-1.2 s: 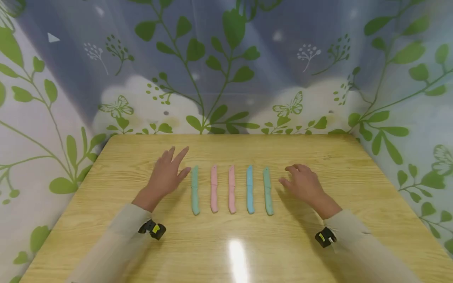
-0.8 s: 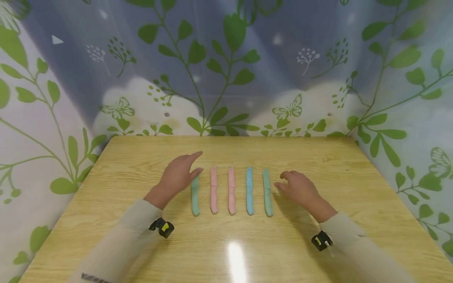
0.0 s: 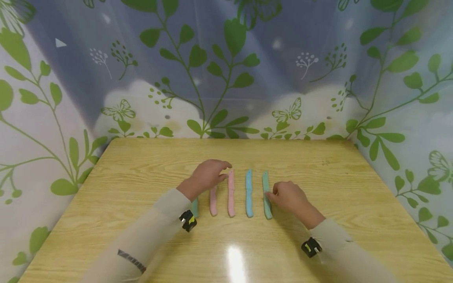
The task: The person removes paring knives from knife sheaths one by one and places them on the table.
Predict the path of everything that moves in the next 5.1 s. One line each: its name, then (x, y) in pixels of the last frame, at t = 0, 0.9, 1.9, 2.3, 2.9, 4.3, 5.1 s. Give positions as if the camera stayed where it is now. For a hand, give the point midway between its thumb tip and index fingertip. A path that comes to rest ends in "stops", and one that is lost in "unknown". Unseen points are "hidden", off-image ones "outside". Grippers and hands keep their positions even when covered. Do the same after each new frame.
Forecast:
green-handled paring knife: (267, 203) (267, 203) (269, 198) (268, 196) (265, 194) (253, 181) (241, 177)
green knife sheath: (265, 182) (265, 183) (264, 179) (260, 174) (256, 173) (233, 169) (219, 176)
left hand: (229, 171) (251, 172) (255, 172) (256, 169) (253, 167) (235, 166) (218, 173)
right hand: (268, 193) (265, 198) (268, 195) (266, 192) (263, 191) (257, 183) (250, 177)

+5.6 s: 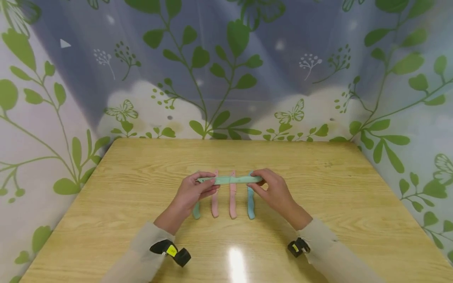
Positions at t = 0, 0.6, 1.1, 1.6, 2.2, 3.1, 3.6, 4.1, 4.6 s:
green-handled paring knife: (239, 180) (239, 181) (239, 181) (239, 183) (238, 185) (239, 186) stops
green knife sheath: (218, 181) (219, 182) (218, 183) (217, 184) (217, 186) (219, 187) stops
left hand: (216, 176) (216, 176) (215, 177) (215, 179) (214, 179) (217, 185) stops

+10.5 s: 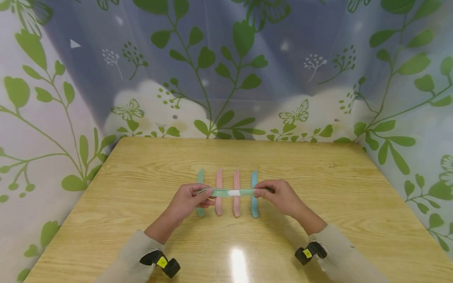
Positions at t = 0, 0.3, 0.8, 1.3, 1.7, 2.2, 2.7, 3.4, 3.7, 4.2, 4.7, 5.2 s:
green-handled paring knife: (246, 192) (245, 192) (246, 192) (246, 191) (247, 192) (248, 191) (248, 192) (250, 192) (251, 192) (257, 190) (264, 187) (271, 181)
green knife sheath: (217, 193) (217, 192) (217, 192) (216, 192) (216, 191) (216, 191) (214, 191) (215, 191) (215, 191) (215, 188) (218, 188) (222, 183)
left hand: (215, 188) (215, 188) (215, 187) (214, 187) (215, 187) (214, 187) (212, 187) (213, 187) (214, 187) (211, 185) (216, 183) (223, 179)
right hand: (253, 189) (253, 189) (254, 188) (254, 188) (256, 188) (257, 188) (257, 189) (258, 189) (259, 189) (265, 187) (272, 185) (277, 182)

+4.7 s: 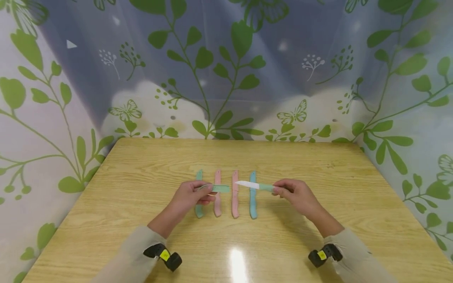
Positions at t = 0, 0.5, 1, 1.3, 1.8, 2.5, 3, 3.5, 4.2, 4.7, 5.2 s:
green-handled paring knife: (263, 187) (271, 182) (275, 176) (280, 173) (289, 174) (286, 177) (289, 181) (289, 192) (291, 200) (293, 201) (296, 201)
green knife sheath: (217, 189) (220, 184) (234, 181) (241, 181) (252, 183) (270, 189) (276, 196) (276, 201) (279, 208) stops
left hand: (215, 184) (221, 180) (234, 178) (240, 177) (251, 180) (269, 188) (275, 191) (273, 198) (275, 201) (275, 204) (276, 206)
right hand: (270, 185) (275, 183) (282, 177) (285, 177) (289, 177) (290, 182) (291, 184) (290, 194) (289, 198) stops

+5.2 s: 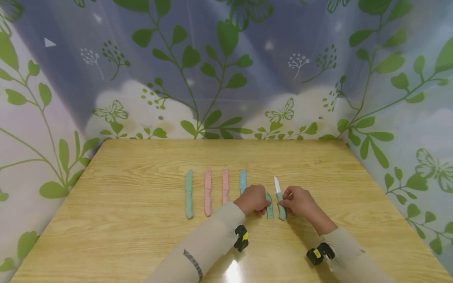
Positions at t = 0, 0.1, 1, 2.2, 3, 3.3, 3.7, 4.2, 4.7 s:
blue paring knife in sheath: (243, 182) (243, 182) (243, 182) (243, 182) (243, 182) (234, 194) (236, 194) (242, 192) (237, 192)
left hand: (266, 203) (265, 203) (265, 199) (243, 184) (241, 183) (240, 185) (244, 184) (244, 182) (243, 178)
right hand: (279, 198) (279, 198) (276, 193) (255, 188) (243, 196) stops

